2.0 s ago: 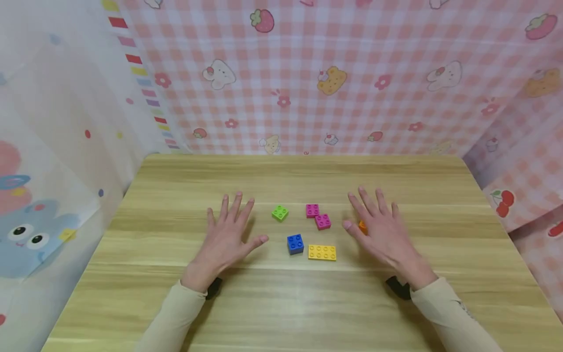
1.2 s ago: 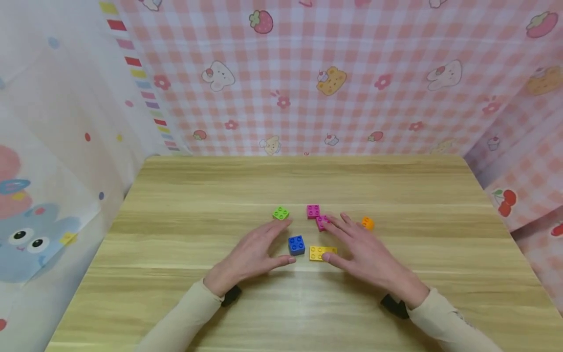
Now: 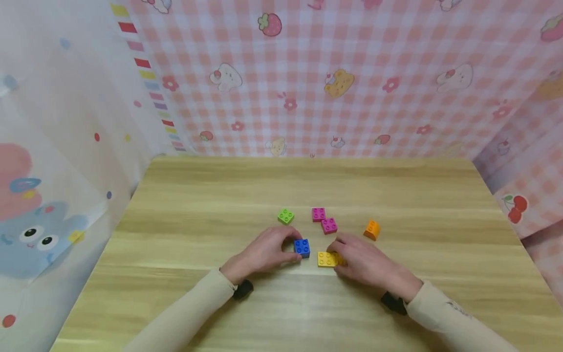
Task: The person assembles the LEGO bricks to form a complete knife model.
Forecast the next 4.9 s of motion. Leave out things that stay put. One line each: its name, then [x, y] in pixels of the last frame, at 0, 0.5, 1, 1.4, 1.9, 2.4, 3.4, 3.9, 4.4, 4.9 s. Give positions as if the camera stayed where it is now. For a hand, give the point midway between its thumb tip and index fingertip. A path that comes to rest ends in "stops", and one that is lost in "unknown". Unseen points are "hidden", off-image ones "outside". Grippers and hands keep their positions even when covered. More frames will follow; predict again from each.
blue square brick: [302, 248] [310, 254] [315, 263] [314, 264] [314, 265] [313, 268] [314, 271] [313, 272] [312, 275] hidden
long yellow brick: [332, 259] [335, 244] [338, 237] [335, 242] [329, 249] [320, 257] [315, 262] [315, 262] [315, 264] [317, 271]
left hand: [300, 246] [307, 252] [312, 260] [310, 261] [309, 262] [308, 262] [308, 263] [308, 264] [304, 261] [307, 268]
right hand: [329, 256] [332, 243] [334, 236] [331, 240] [324, 247] [317, 255] [312, 260] [312, 259] [313, 262] [316, 253]

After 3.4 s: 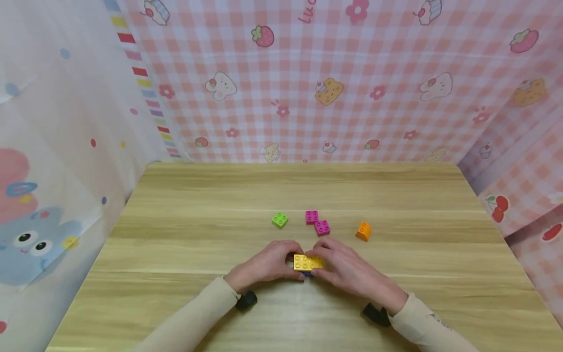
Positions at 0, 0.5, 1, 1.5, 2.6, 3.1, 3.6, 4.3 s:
blue square brick: [308, 273] [307, 274] [306, 276] hidden [323, 312] [307, 291] [304, 286] [301, 280]
long yellow brick: [309, 263] [309, 263] [309, 265] [311, 272] [333, 328] [320, 300] [302, 282] [300, 269]
left hand: [302, 265] [302, 266] [298, 263] [301, 270] [333, 317] [313, 291] [293, 277] [296, 267]
right hand: [306, 261] [306, 261] [307, 264] [309, 255] [333, 236] [333, 233] [327, 231] [320, 225]

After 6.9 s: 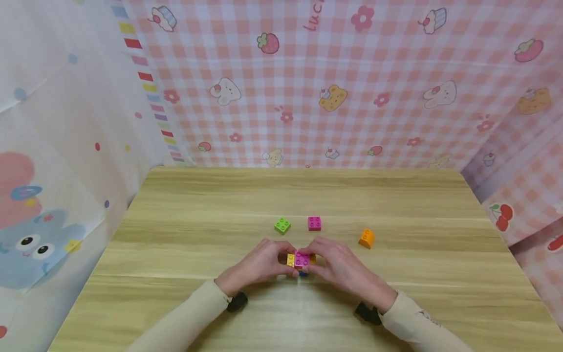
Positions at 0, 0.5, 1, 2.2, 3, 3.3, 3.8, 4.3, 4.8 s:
lime green square brick: [282, 226] [282, 226] [282, 226] [281, 225] [288, 223] [296, 221] [306, 226] [310, 237] [309, 248]
right hand: [299, 257] [299, 258] [298, 250] [278, 224] [284, 221] [292, 220] [301, 226] [305, 237] [304, 247]

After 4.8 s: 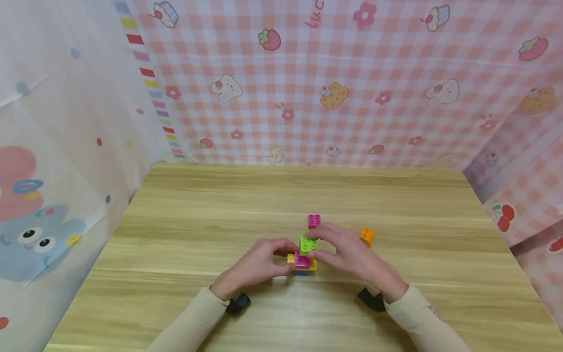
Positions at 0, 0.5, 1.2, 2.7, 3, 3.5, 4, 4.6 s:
lime green square brick: [308, 245] [305, 251] [303, 254] stops
right hand: [303, 245] [301, 250] [298, 255] [306, 245] [320, 229] [312, 218] [307, 217] [310, 223]

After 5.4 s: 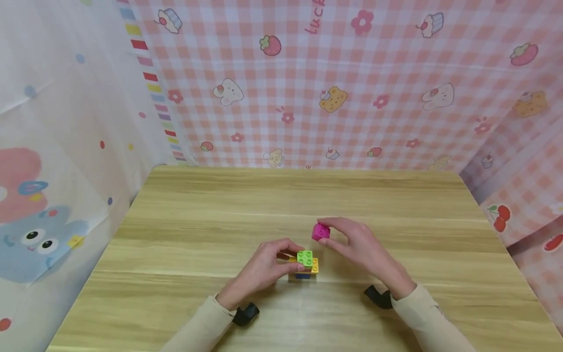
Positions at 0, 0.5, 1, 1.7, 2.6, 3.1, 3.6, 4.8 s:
magenta square brick: [320, 232] [314, 242] [308, 249] [306, 254] stops
right hand: [316, 229] [310, 239] [304, 246] [301, 252] [300, 256] [303, 254] [342, 236] [358, 230]

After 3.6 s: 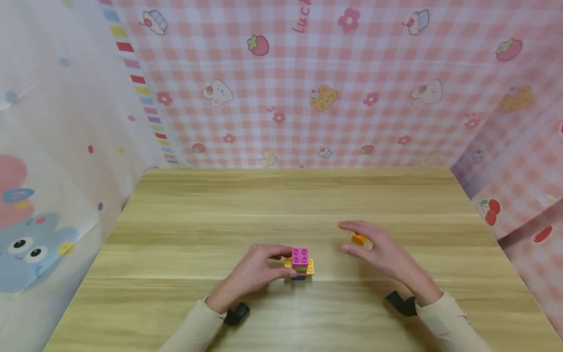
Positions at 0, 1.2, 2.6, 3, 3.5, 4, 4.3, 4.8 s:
orange curved brick: [359, 239] [359, 233] [344, 225] [334, 227] [323, 232] [312, 238] [306, 245] [300, 252]
right hand: [336, 235] [352, 228] [341, 222] [330, 223] [320, 230] [309, 237] [303, 244] [296, 251]

